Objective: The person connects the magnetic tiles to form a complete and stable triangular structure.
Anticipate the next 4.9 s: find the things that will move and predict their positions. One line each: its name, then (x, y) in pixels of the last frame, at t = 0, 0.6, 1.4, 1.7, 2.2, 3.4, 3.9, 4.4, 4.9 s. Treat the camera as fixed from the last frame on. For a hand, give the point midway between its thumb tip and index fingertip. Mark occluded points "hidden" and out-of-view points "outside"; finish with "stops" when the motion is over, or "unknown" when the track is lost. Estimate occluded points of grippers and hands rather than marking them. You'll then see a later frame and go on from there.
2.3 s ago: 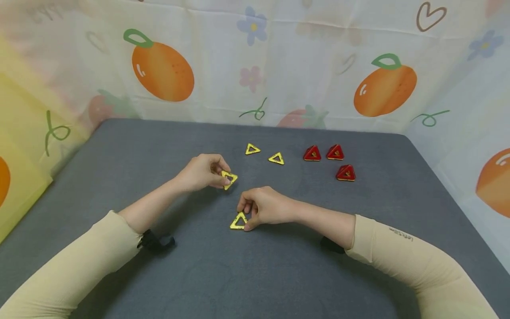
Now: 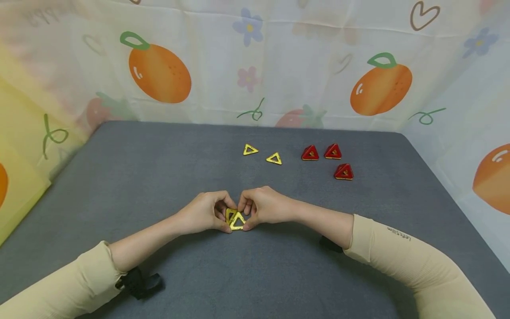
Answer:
yellow and red triangular magnetic tile: (249, 151) (249, 151) (249, 151) (249, 151) (249, 150) (250, 150) (245, 151) (248, 194) (249, 211)
right hand: (237, 220) (238, 221) (249, 157) (246, 142) (240, 144) (244, 147) (242, 148) (241, 190) (243, 208)

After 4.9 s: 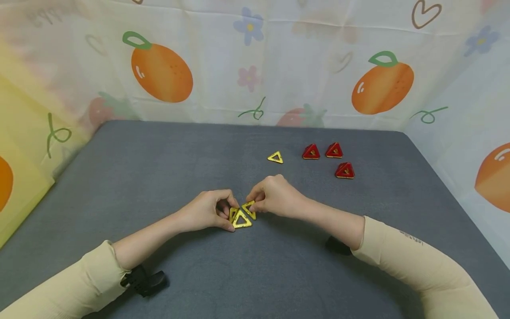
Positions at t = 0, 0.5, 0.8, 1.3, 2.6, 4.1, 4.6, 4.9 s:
right hand: (244, 206) (243, 210) (241, 214) (241, 215) (241, 215) (267, 151) (270, 155) (271, 155)

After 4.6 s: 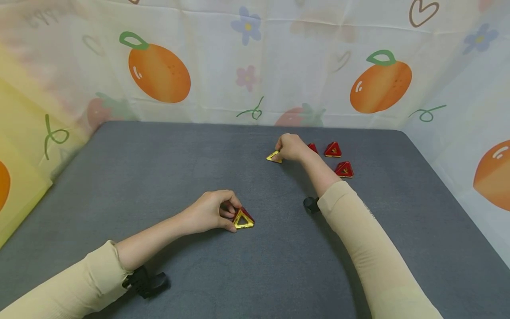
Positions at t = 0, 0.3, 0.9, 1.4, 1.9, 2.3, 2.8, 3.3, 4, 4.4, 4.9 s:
yellow and red triangular magnetic tile: (274, 157) (274, 157) (275, 155) (267, 168) (260, 186) (250, 196) (240, 220) stops
right hand: (269, 154) (270, 154) (268, 154) (260, 167) (255, 188) (245, 200) (237, 220) (237, 219) (241, 222) stops

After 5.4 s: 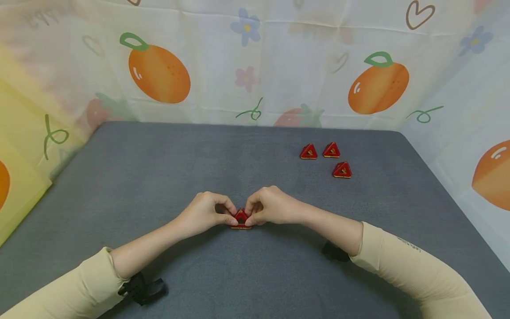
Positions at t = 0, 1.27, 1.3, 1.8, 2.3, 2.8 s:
yellow and red triangular magnetic tile: (241, 227) (307, 178) (309, 177) (318, 171) (318, 175) (318, 175)
yellow and red triangular magnetic tile: (237, 216) (304, 169) (306, 169) (315, 163) stops
yellow and red triangular magnetic tile: (245, 216) (311, 169) (313, 168) (322, 162) stops
yellow and red triangular magnetic tile: (241, 221) (307, 173) (309, 172) (318, 166) (318, 169) (318, 170)
left hand: (233, 219) (298, 170) (300, 169) (310, 164) stops
right hand: (242, 222) (306, 172) (308, 171) (318, 164) stops

